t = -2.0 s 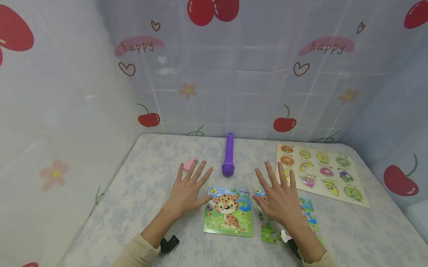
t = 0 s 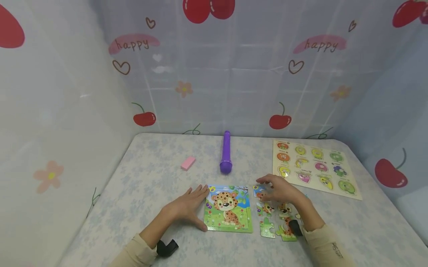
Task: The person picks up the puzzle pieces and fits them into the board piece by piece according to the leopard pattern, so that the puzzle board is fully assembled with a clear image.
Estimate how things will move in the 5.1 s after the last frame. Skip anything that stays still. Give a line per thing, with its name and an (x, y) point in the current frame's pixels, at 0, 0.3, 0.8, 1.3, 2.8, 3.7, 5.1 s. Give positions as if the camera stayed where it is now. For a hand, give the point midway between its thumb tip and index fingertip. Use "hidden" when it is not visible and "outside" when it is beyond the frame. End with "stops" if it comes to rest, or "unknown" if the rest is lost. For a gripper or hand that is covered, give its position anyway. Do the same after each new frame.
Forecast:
puzzle corner piece with leopard ear and yellow logo: (260, 192) (260, 192) (260, 192) (257, 191) (215, 193) stops
right hand: (260, 190) (261, 191) (262, 193) (260, 190) (219, 194) (217, 195) (237, 195)

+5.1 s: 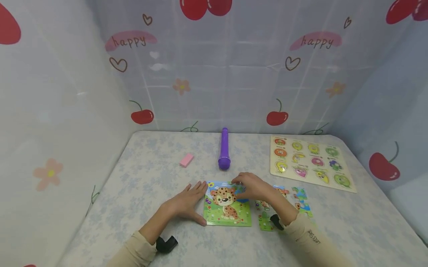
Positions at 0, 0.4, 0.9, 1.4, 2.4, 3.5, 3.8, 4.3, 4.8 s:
puzzle piece with spotted leopard forehead: (282, 191) (282, 191) (282, 191) (279, 192) (276, 188) (235, 189) (232, 189) (228, 188) (227, 188)
right hand: (235, 191) (262, 187) (282, 193) (283, 194) (280, 190) (241, 189) (237, 189) (234, 192) (233, 193)

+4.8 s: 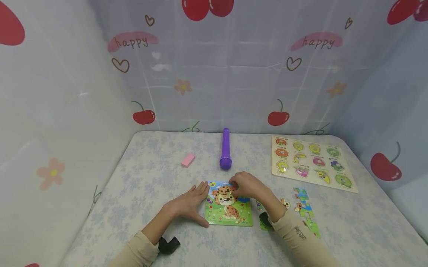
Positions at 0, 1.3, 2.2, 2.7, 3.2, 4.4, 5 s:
right hand: (234, 193) (231, 191) (257, 186) (293, 191) (302, 195) stops

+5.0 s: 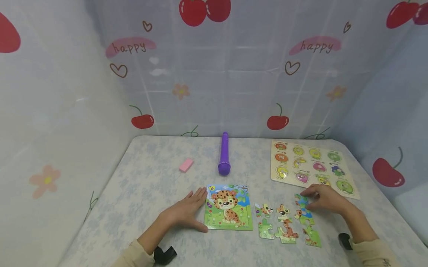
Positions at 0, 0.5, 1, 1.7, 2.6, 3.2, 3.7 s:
puzzle corner piece with blue sky and leaves: (302, 200) (301, 199) (294, 198) (267, 192) (241, 192) stops
right hand: (303, 203) (303, 201) (295, 200) (269, 193) (244, 193) (242, 194) (241, 194)

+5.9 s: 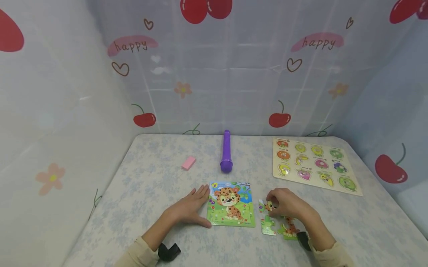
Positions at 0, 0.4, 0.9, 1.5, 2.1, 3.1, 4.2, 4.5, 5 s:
puzzle piece with leopard cheek and flowers: (267, 206) (266, 207) (266, 207) (266, 209) (267, 208) (235, 197) (218, 199) stops
right hand: (270, 210) (269, 210) (269, 210) (271, 213) (271, 211) (241, 198) (223, 202) stops

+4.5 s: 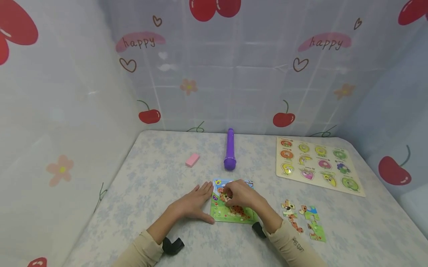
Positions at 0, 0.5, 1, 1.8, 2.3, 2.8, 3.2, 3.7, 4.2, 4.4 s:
right hand: (227, 200) (228, 201) (228, 202) (267, 205) (287, 210) (291, 211) (291, 212) (291, 209) (288, 208) (283, 207)

